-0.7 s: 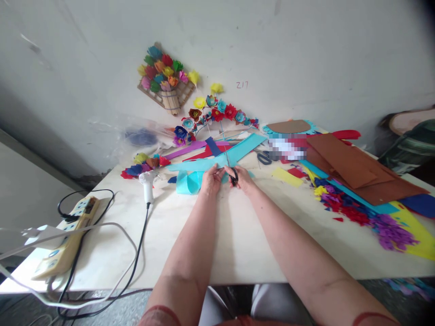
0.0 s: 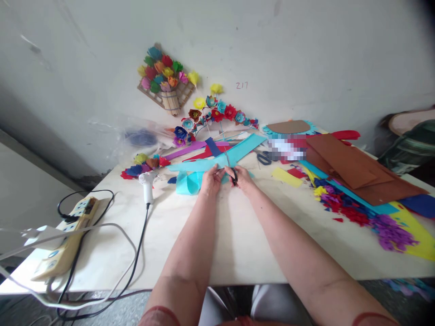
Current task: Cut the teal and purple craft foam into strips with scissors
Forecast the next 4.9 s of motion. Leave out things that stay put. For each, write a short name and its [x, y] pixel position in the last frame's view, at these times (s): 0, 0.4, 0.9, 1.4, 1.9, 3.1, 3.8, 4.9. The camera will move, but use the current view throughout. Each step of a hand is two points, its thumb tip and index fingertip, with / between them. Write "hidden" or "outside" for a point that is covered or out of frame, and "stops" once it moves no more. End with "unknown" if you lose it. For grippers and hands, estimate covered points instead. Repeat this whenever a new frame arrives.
black-handled scissors: [231, 170] [232, 169] [231, 172] [234, 167] [239, 164] [232, 171] [228, 173] hidden
right hand: [223, 167]/[231, 172] [223, 167]/[231, 171] [222, 168]/[230, 173] [225, 167]/[230, 168] [230, 166]/[236, 163] [223, 170]/[230, 174] [219, 175]/[226, 176] unknown

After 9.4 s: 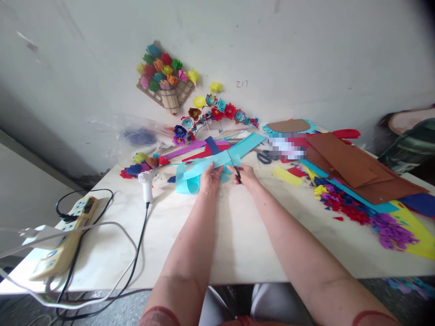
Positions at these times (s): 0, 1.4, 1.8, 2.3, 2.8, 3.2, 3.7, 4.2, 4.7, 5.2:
right hand: [226, 166]/[235, 171] [222, 169]/[229, 176] [222, 170]/[229, 176] [220, 171]/[228, 176] [220, 172]/[228, 176] [219, 174]/[228, 177] [220, 173]/[229, 174] [224, 167]/[231, 174] stops

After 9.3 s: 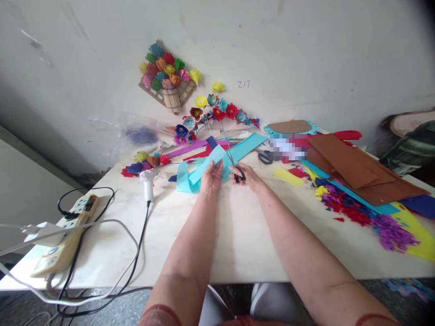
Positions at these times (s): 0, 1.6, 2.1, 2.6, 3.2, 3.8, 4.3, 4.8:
right hand: [228, 167]/[234, 172] [223, 173]/[228, 174] [223, 175]/[229, 175] unknown

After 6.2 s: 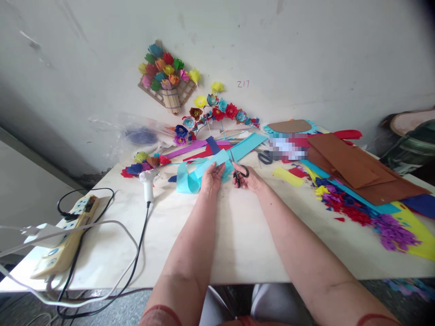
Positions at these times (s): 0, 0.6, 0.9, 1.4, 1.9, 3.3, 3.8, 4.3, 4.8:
right hand: [233, 162]/[233, 173] [230, 166]/[231, 174] [227, 167]/[230, 175] [222, 171]/[231, 177] [221, 172]/[231, 176] [223, 173]/[232, 174] [224, 171]/[234, 175] [226, 166]/[233, 173] [226, 167]/[235, 174]

